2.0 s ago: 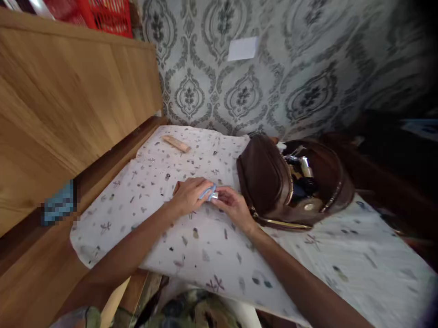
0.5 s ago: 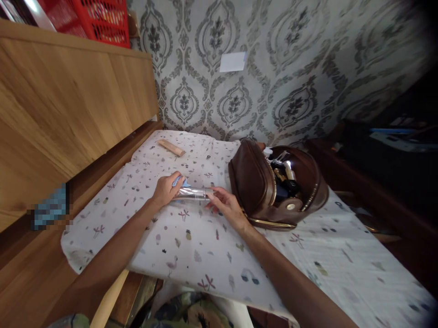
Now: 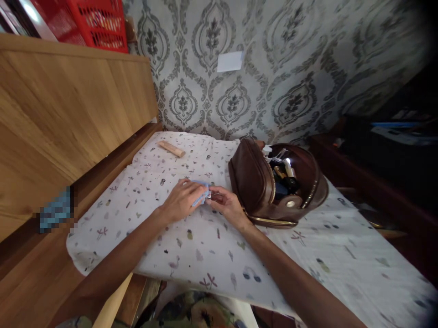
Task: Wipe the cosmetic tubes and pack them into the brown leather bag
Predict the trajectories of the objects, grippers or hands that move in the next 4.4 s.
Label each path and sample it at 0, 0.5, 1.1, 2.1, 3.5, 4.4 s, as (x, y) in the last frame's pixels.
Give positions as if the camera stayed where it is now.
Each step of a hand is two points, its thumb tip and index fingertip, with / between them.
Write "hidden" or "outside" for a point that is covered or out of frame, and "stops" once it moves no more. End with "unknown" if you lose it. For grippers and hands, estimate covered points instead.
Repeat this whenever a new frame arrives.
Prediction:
blue cleaning cloth: (203, 191) (178, 185) (193, 196) (191, 208) (189, 194) (202, 175)
shiny rose-gold cosmetic tube: (206, 194) (195, 195) (202, 199) (202, 204) (224, 211) (221, 217)
left hand: (201, 195)/(207, 190) (169, 189)/(177, 189) (190, 197)/(199, 192) (191, 210)/(195, 201) (191, 192)/(185, 197) (203, 164)/(189, 185)
right hand: (205, 201)/(207, 191) (206, 201)/(205, 191) (202, 206)/(200, 191) (198, 212)/(196, 201) (228, 188)/(214, 190) (245, 233)/(219, 220)

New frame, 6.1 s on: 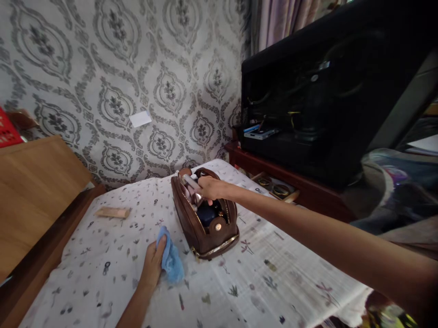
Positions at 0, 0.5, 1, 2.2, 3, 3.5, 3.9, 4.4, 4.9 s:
blue cleaning cloth: (170, 258) (171, 258) (172, 260) (173, 261) (170, 259) (126, 223) (123, 221) (141, 249) (134, 242)
beige cosmetic tube: (114, 213) (114, 213) (114, 213) (114, 213) (114, 213) (114, 213) (107, 211) (136, 236) (146, 241)
left hand: (167, 236)/(166, 256) (168, 236)/(167, 255) (170, 237)/(168, 257) (172, 240)/(167, 258) (167, 239)/(167, 257) (125, 217)/(125, 215) (119, 219)/(123, 210) (128, 252)/(142, 243) (130, 248)/(140, 235)
right hand: (196, 194)/(200, 199) (193, 204)/(199, 193) (201, 210)/(199, 193) (186, 181)/(182, 180) (183, 170)/(184, 175) (152, 286)/(151, 297) (151, 278)/(151, 287) (160, 259)/(158, 246) (152, 259)/(152, 241)

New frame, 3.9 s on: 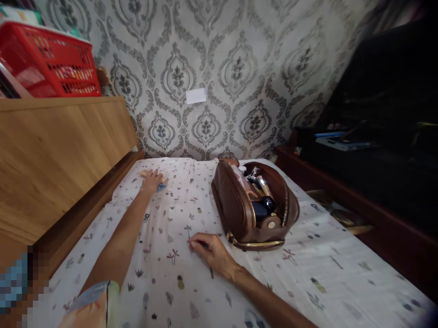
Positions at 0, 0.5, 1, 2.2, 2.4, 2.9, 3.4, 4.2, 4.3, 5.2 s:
blue cleaning cloth: (161, 187) (179, 217) (172, 208) (162, 222) (161, 224) (191, 239) (160, 225) (192, 251) (183, 249) (191, 261)
beige cosmetic tube: (149, 174) (173, 203) (179, 211) (181, 232) (182, 233) (166, 229) (178, 239) (160, 241) (163, 242) (158, 248)
left hand: (158, 185)/(163, 178) (169, 214)/(180, 211) (168, 212)/(177, 204) (160, 228)/(163, 219) (158, 230)/(160, 217) (184, 241)/(190, 232) (157, 229)/(159, 226) (185, 255)/(194, 243) (175, 253)/(184, 240) (185, 266)/(196, 254)
right hand: (190, 243)/(187, 250) (198, 231)/(196, 219) (188, 228)/(189, 213) (194, 245)/(191, 235) (193, 241)/(192, 234) (192, 249)/(192, 242) (194, 254)/(191, 244) (192, 254)/(191, 247) (194, 255)/(191, 247) (190, 259)/(188, 253)

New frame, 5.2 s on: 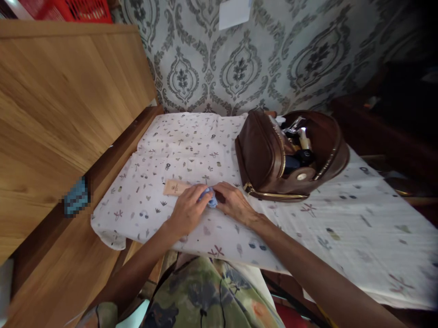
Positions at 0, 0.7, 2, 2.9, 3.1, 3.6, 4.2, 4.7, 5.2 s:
blue cleaning cloth: (210, 198) (200, 192) (179, 195) (184, 199) (183, 202) (181, 204) (181, 204) (181, 205) (186, 205)
beige cosmetic tube: (181, 189) (207, 192) (197, 194) (201, 197) stops
left hand: (205, 200)/(215, 194) (194, 191)/(202, 182) (179, 197)/(180, 188) (185, 207)/(189, 190) (182, 206)/(187, 192) (182, 206)/(186, 193) (182, 208)/(186, 195) stops
right hand: (209, 198)/(207, 194) (209, 197)/(206, 189) (211, 198)/(205, 188) (205, 203)/(204, 190) (206, 200)/(205, 192) (209, 204)/(204, 186) (212, 206)/(205, 181) (210, 201)/(206, 185) (208, 195)/(211, 199)

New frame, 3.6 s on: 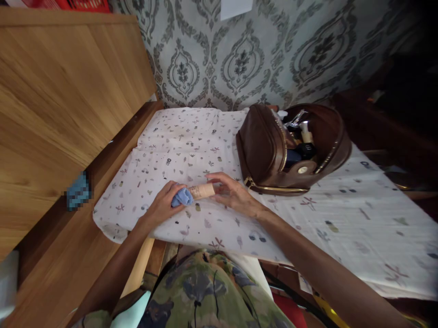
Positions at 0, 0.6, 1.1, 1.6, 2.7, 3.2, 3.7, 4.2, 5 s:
blue cleaning cloth: (181, 198) (182, 198) (182, 199) (186, 199) (183, 182) (217, 136) (225, 123) (228, 117) (198, 142)
beige cosmetic tube: (199, 191) (200, 192) (199, 192) (202, 194) (210, 190) (240, 172) (256, 158) (269, 147) (217, 151)
left hand: (183, 200)/(187, 187) (183, 202)/(187, 189) (183, 201)/(187, 189) (184, 201)/(189, 191) (172, 176)/(189, 171) (214, 147)/(216, 115) (249, 139)/(240, 124) (237, 110)/(242, 99) (211, 142)/(213, 137)
right hand: (210, 198)/(205, 180) (213, 199)/(205, 175) (210, 195)/(206, 179) (209, 188)/(211, 193) (234, 204)/(231, 189) (262, 203)/(244, 172) (263, 190)/(254, 166) (281, 184)/(279, 155) (214, 175)/(222, 157)

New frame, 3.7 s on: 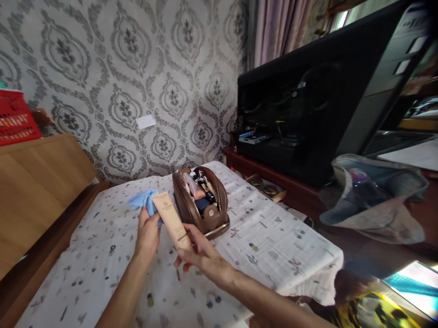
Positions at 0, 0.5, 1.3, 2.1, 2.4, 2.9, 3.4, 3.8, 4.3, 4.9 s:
blue cleaning cloth: (145, 201) (144, 198) (132, 220) (137, 223) (141, 224) (161, 233) (140, 236) (131, 234) (142, 239) (132, 237)
beige cosmetic tube: (172, 221) (175, 211) (151, 222) (156, 233) (154, 229) (157, 221) (158, 239) (148, 238) (151, 232) (149, 234)
left hand: (165, 208)/(158, 197) (148, 192)/(150, 185) (142, 217)/(144, 210) (136, 216)/(139, 221) (143, 220)/(141, 214) (162, 232)/(164, 224) (147, 220)/(155, 221) (128, 217)/(142, 222) (149, 219)/(154, 225) (141, 220)/(142, 220)
right hand: (174, 251)/(175, 228) (184, 240)/(184, 214) (151, 248)/(159, 224) (156, 248)/(162, 231) (155, 240)/(159, 231) (163, 234)/(163, 232) (159, 238)/(156, 253) (151, 255)/(151, 251) (155, 255)/(156, 238) (155, 247)/(159, 250)

